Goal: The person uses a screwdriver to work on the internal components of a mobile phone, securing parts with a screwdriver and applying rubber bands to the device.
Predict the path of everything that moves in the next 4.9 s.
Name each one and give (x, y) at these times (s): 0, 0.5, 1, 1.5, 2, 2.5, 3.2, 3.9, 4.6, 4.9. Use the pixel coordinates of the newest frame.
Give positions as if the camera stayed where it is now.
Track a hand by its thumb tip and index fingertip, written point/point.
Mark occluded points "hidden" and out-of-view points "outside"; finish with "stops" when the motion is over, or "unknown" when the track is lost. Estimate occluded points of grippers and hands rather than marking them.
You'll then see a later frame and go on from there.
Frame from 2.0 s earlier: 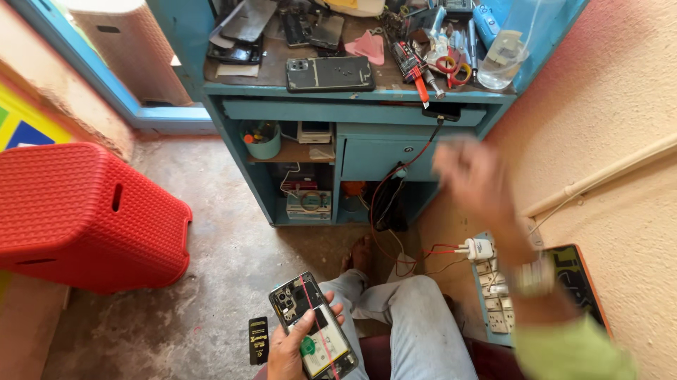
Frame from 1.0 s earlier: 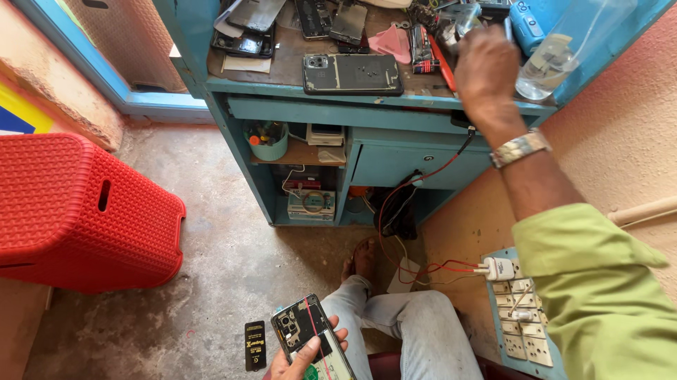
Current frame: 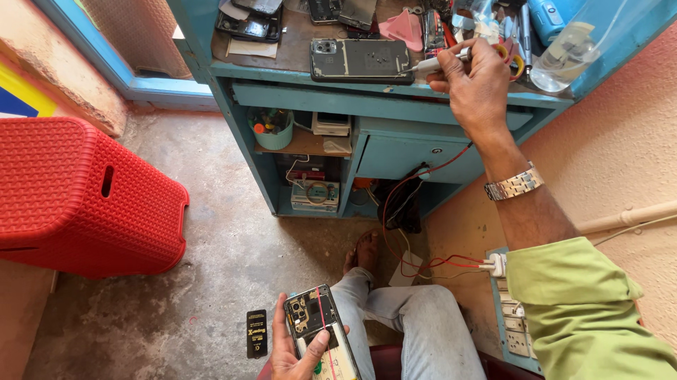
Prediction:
opened smartphone with pink rubber band: (322, 336) (331, 330) (366, 366) (368, 379) outside outside (355, 378) (357, 359) (349, 348) (346, 344)
silver precision screwdriver: (442, 61) (463, 130) (418, 357) (425, 379) outside outside outside outside outside outside
left hand: (322, 333)/(281, 292) (334, 321)/(333, 301) (370, 358)/(371, 339) (374, 369)/(377, 355) outside/(343, 344) outside/(299, 346) outside/(312, 353) (355, 379)/(317, 344) (349, 368)/(314, 330) (347, 365)/(312, 327)
right hand: (441, 50)/(446, 56) (482, 110)/(477, 116) (437, 349)/(432, 339) (440, 365)/(434, 353) outside/(445, 376) outside outside outside/(378, 375) outside/(367, 365) outside/(364, 360)

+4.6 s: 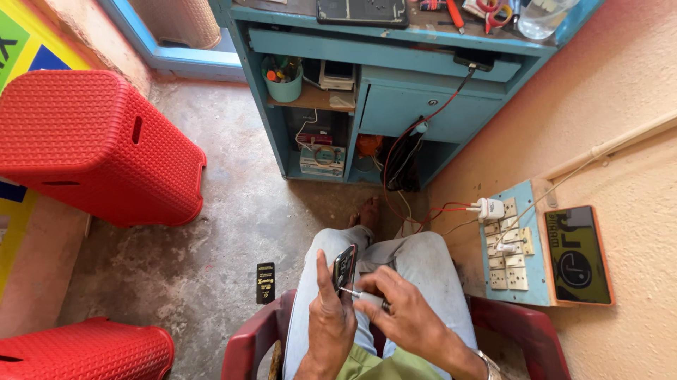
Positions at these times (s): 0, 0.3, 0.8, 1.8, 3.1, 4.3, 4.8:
opened smartphone with pink rubber band: (345, 272) (342, 269) (346, 265) (345, 256) (320, 275) (348, 291) (349, 294)
silver precision screwdriver: (369, 299) (366, 294) (363, 286) (367, 276) outside (371, 279) (373, 280)
left hand: (345, 292)/(313, 253) (343, 290)/(312, 250) (342, 286)/(316, 245) (341, 277)/(316, 231) (324, 264)/(323, 248) (345, 278)/(353, 268) (344, 281)/(354, 274)
right hand: (357, 300)/(360, 284) (355, 295)/(357, 278) (358, 282)/(362, 277) (353, 280)/(358, 271) outside (372, 289)/(371, 272) (379, 286)/(375, 275)

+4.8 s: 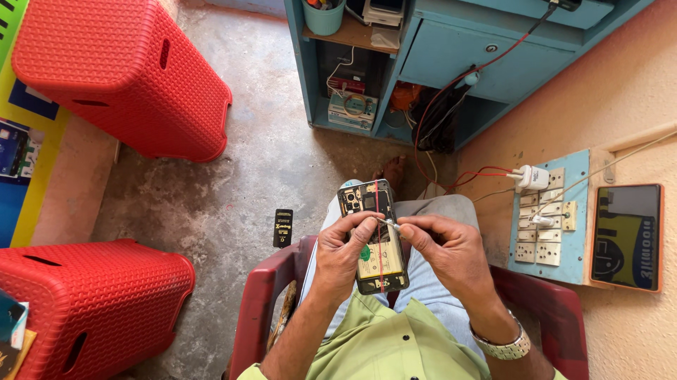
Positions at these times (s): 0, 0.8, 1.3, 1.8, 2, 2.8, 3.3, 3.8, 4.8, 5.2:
opened smartphone with pink rubber band: (373, 236) (364, 242) (366, 238) (363, 220) (361, 219) (360, 218) (359, 216) (357, 216) (360, 222) (359, 234)
silver precision screwdriver: (399, 227) (412, 232) (411, 231) (406, 231) (405, 231) (404, 233) (397, 228) (401, 231) (404, 234) (409, 229)
left hand: (370, 224)/(380, 218) (370, 226)/(376, 219) (377, 232)/(379, 221) (377, 236)/(378, 220) (375, 236)/(376, 220) (373, 234)/(375, 220) (373, 231)/(374, 219) (369, 231)/(371, 220) (374, 236)/(375, 225) (362, 226)/(368, 219)
right hand: (406, 232)/(402, 222) (409, 239)/(412, 220) (407, 236)/(409, 219) (400, 235)/(408, 221) (395, 239)/(404, 218) (393, 236)/(400, 218) (394, 226)/(401, 214) (392, 231)/(400, 207) (397, 229)/(405, 210) (407, 237)/(412, 223)

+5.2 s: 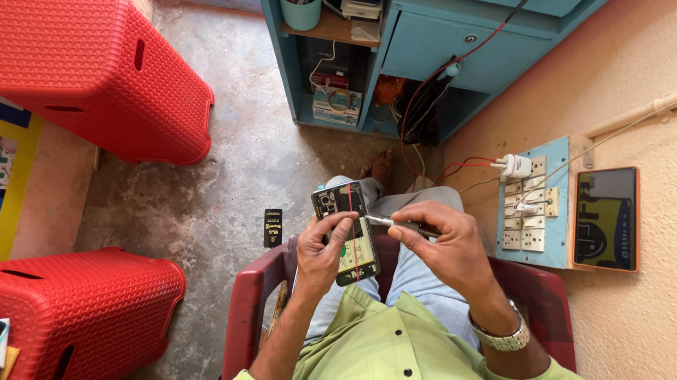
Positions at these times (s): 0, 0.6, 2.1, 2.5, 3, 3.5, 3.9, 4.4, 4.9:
opened smartphone with pink rubber band: (347, 232) (349, 237) (352, 243) (354, 246) (353, 246) (355, 245) (355, 246) (350, 219) (349, 220)
silver precision screwdriver: (396, 224) (391, 231) (392, 235) (393, 235) (389, 220) (372, 214) (371, 216) (365, 209) (374, 218)
left hand: (349, 224)/(355, 216) (356, 231)/(360, 222) (358, 236)/(364, 230) (359, 238)/(365, 234) (361, 238)/(365, 225) (363, 237)/(367, 225) (362, 239)/(366, 228) (348, 237)/(362, 216) (349, 239)/(358, 222)
right hand: (393, 232)/(398, 218) (383, 237)/(385, 222) (385, 242)/(386, 227) (385, 245)/(386, 229) (384, 224)/(387, 209) (369, 219)/(366, 201) (365, 220)/(365, 204) (364, 213)/(368, 200) (364, 218)/(369, 211)

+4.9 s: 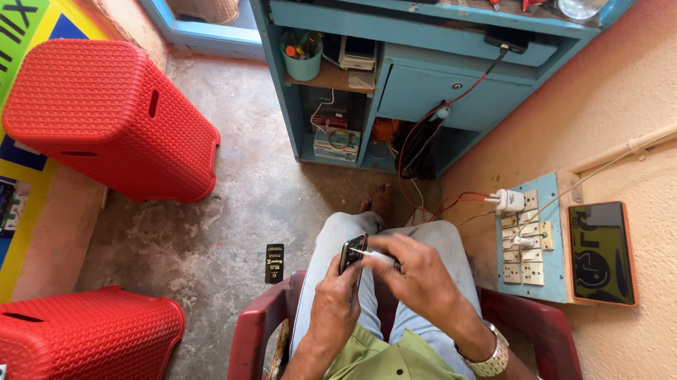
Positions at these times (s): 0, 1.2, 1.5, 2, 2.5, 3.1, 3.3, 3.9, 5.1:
opened smartphone with pink rubber band: (353, 258) (357, 261) (357, 255) (357, 256) (330, 241) (359, 249) (364, 257) (318, 244) (322, 248)
silver precision screwdriver: (378, 258) (385, 266) (383, 259) (385, 260) (400, 268) (431, 217) (428, 213) (427, 143) (401, 141)
left hand: (354, 277)/(362, 260) (353, 283)/(369, 263) (350, 281)/(369, 261) (355, 279)/(370, 261) (325, 229)/(313, 204) (290, 249)/(272, 211) (306, 261)/(306, 223) (313, 230)/(309, 206) (325, 235)/(292, 204)
right hand: (369, 258)/(373, 250) (377, 263)/(381, 244) (377, 258)/(380, 238) (378, 258)/(382, 244) (391, 276)/(387, 279) (414, 230)/(418, 236) (415, 225)/(417, 232) (436, 155)/(426, 149) (405, 145)/(404, 131)

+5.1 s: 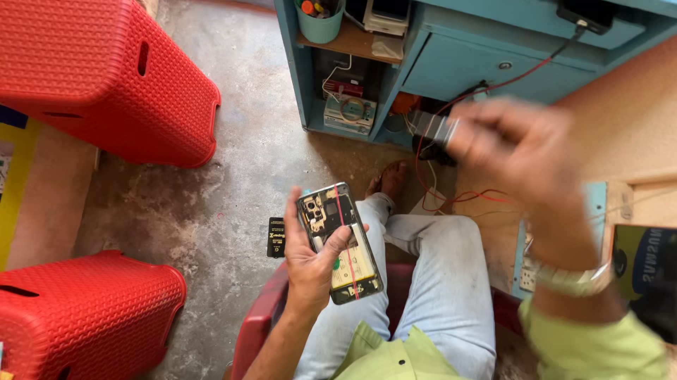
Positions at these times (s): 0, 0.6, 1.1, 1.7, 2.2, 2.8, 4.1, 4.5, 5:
opened smartphone with pink rubber band: (341, 243) (359, 279) (357, 283) (350, 290) (350, 288) (351, 258) (361, 258) (364, 256) (356, 256)
silver precision screwdriver: (450, 130) (403, 257) (406, 274) (418, 266) (411, 266) (403, 254) (412, 255) (410, 250) (403, 250)
left hand: (344, 230)/(307, 189) (370, 270)/(366, 248) (366, 269)/(368, 261) (361, 278)/(365, 263) (361, 281)/(367, 266) (355, 280)/(367, 258) (360, 279)/(377, 258) (361, 277)/(380, 257) (353, 278)/(370, 257)
right hand: (456, 136)/(455, 117) (410, 262)/(405, 250) (404, 282)/(404, 266) (406, 268)/(410, 251) (399, 268)/(402, 250) (396, 255)/(401, 241) (402, 258)/(409, 243) (407, 248)/(407, 245) (397, 251)/(399, 242)

